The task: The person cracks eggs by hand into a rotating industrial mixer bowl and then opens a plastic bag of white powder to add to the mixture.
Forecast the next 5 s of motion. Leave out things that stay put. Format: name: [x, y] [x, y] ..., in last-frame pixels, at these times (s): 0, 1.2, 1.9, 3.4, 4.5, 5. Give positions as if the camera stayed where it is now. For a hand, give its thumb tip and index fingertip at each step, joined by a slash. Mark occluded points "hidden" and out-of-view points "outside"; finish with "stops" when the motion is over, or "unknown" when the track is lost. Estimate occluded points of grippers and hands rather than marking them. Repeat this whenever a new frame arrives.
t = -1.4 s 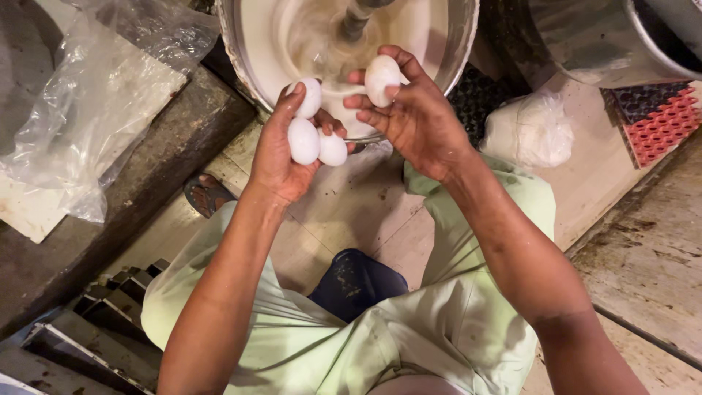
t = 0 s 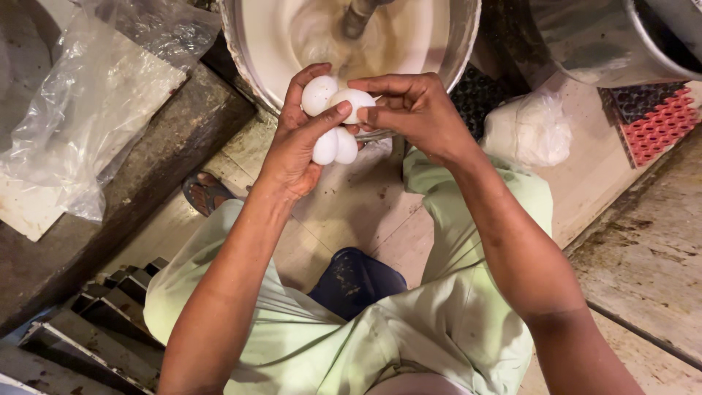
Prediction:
white egg: [353, 105] [355, 63] [349, 70] hidden hidden hidden
white egg: [319, 95] [312, 56] [309, 63] [302, 77] [376, 111] [379, 105]
white egg: [322, 146] [320, 110] [318, 114] [308, 127] [245, 84] [267, 92]
white egg: [344, 146] [344, 115] [340, 121] [328, 135] [240, 130] [256, 109]
left hand: [346, 107]/[329, 67] [333, 61]/[319, 27] [331, 63]/[317, 35] [302, 82]/[300, 46] [227, 71]/[241, 50] [301, 90]/[301, 73]
right hand: [365, 112]/[351, 83] [388, 62]/[372, 50] [390, 55]/[367, 65] unknown

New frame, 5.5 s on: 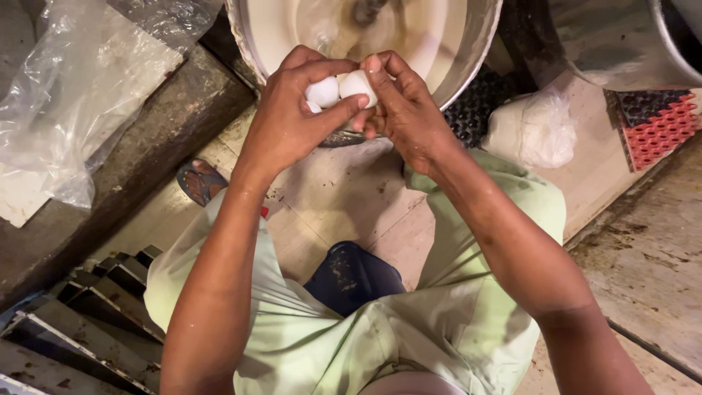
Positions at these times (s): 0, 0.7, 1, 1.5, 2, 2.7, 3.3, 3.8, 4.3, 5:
white egg: [358, 88] [352, 77] [353, 76] [361, 59] [359, 32] [349, 24] [357, 25] hidden hidden hidden
white egg: [321, 91] [312, 90] [319, 90] [330, 75] [328, 50] [314, 44] [316, 53] [298, 58] [294, 50] [393, 98]
white egg: [313, 106] hidden hidden hidden hidden hidden hidden hidden [291, 108] [308, 107]
left hand: [360, 101]/[351, 65] [354, 90]/[339, 65] [359, 89]/[336, 70] [369, 74]/[343, 53] [359, 51]/[341, 13] [341, 47]/[327, 17] [349, 50]/[339, 5] [340, 56]/outside [284, 33]/[300, 34] [304, 34]/[308, 15]
right hand: [374, 62]/[357, 71] [361, 84]/[350, 53] [363, 86]/[359, 54] [365, 73]/[365, 34] [372, 48]/[366, 12] [393, 36]/[368, 7] [369, 48]/outside unknown

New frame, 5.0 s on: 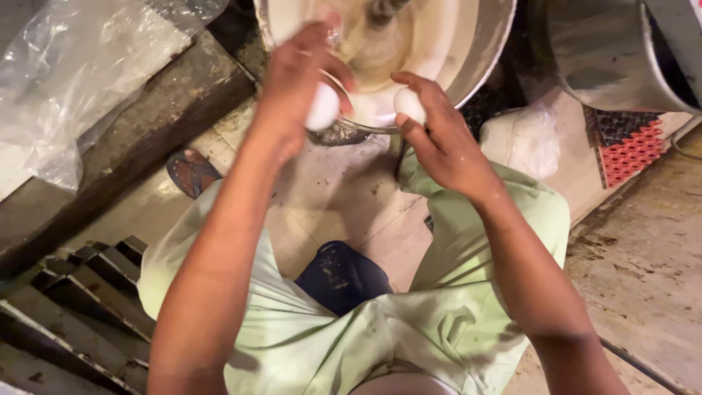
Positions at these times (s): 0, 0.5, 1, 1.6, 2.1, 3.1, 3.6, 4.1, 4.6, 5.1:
white egg: [409, 106] [419, 87] [387, 76] [375, 67] [374, 51] [390, 45] [359, 72] hidden hidden hidden
white egg: [321, 106] [287, 76] [331, 81] [335, 77] [316, 51] hidden hidden hidden [366, 98] [382, 77]
left hand: [329, 33]/[330, 14] [303, 23]/[301, 5] [384, 81]/[385, 43] [378, 75]/[374, 46] [351, 37]/[356, 22] [359, 47]/[359, 5] [370, 99]/[359, 12] [257, 25]/[269, 9] [323, 46]/[358, 54] [307, 14]/outside
right hand: [398, 122]/[399, 81] [406, 95]/[403, 69] [413, 54]/[390, 55] [382, 76]/[378, 46] [405, 60]/[386, 33] [402, 74]/[416, 34] [371, 52]/[362, 47] outside [354, 117]/[362, 80] [383, 121]/[391, 95]

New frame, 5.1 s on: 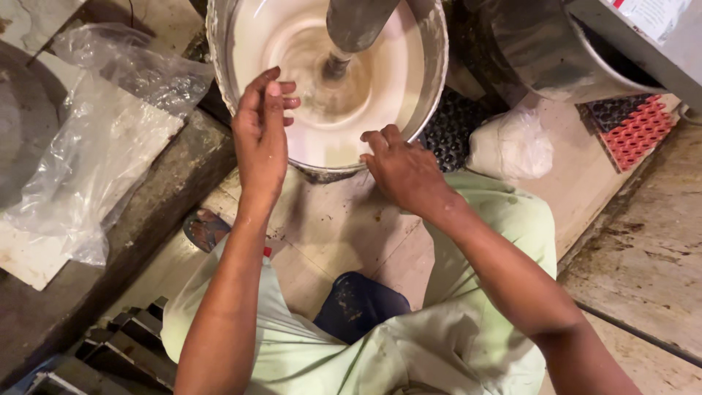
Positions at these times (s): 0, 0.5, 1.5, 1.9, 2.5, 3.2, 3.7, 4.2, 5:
white egg: [353, 120] [362, 99] [352, 82] [346, 78] [345, 79] [346, 85] hidden hidden hidden
plastic bag of white powder: [510, 145] [510, 145] [510, 145] [510, 145] [510, 145] [510, 145] [510, 145] [510, 145] [481, 117]
left hand: [278, 87]/[282, 70] [354, 116]/[354, 78] [338, 99]/[341, 61] [333, 100]/[333, 62] [334, 101]/[333, 65] [351, 109]/[347, 62] unknown
right hand: [365, 156]/[367, 132] [375, 89]/[359, 79] [364, 101]/[353, 59] [364, 102]/[352, 64] [367, 103]/[350, 66] [361, 104]/[375, 42] [375, 104]/[421, 41] [460, 97]/[459, 77] [494, 123]/[502, 109]

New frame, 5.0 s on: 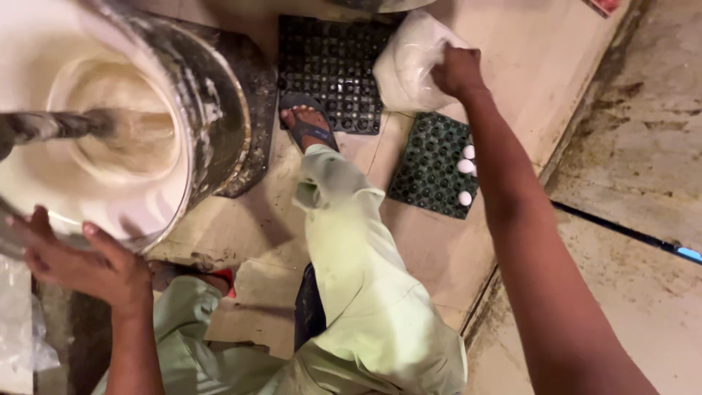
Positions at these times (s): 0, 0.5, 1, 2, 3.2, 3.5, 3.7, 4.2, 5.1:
plastic bag of white powder: [420, 66] [465, 152] [304, 226] outside outside outside outside outside outside
left hand: [85, 223]/[13, 219] [122, 198]/[45, 181] outside outside outside outside outside outside outside
right hand: [439, 68]/[446, 46] [505, 120]/[520, 110] unknown

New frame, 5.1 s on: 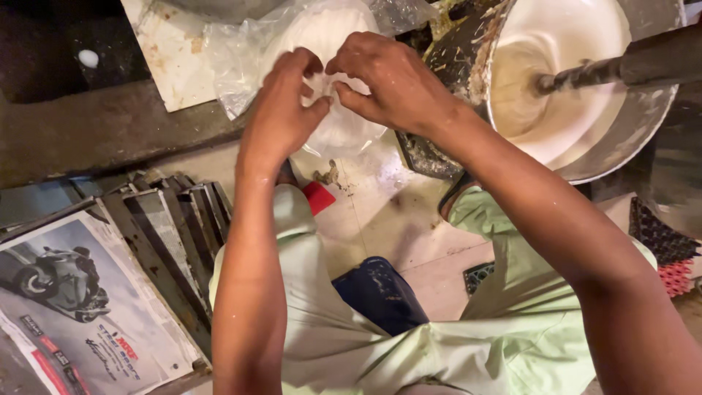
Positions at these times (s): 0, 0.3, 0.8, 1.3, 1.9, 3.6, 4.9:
plastic bag of white powder: [327, 77] [326, 76] [336, 69] [340, 66] [341, 71] [356, 69] [382, 57]
left hand: [328, 96]/[316, 72] [329, 94]/[317, 67] [337, 97]/[330, 70] [363, 108]/[357, 86] [344, 64]/[333, 68] [355, 122]/[355, 87] [325, 35]/[281, 17]
right hand: [338, 87]/[334, 70] [334, 89]/[332, 63] [341, 95]/[338, 48] [363, 88]/[369, 36] [370, 74]/[356, 60] outside [463, 99]/[501, 73]

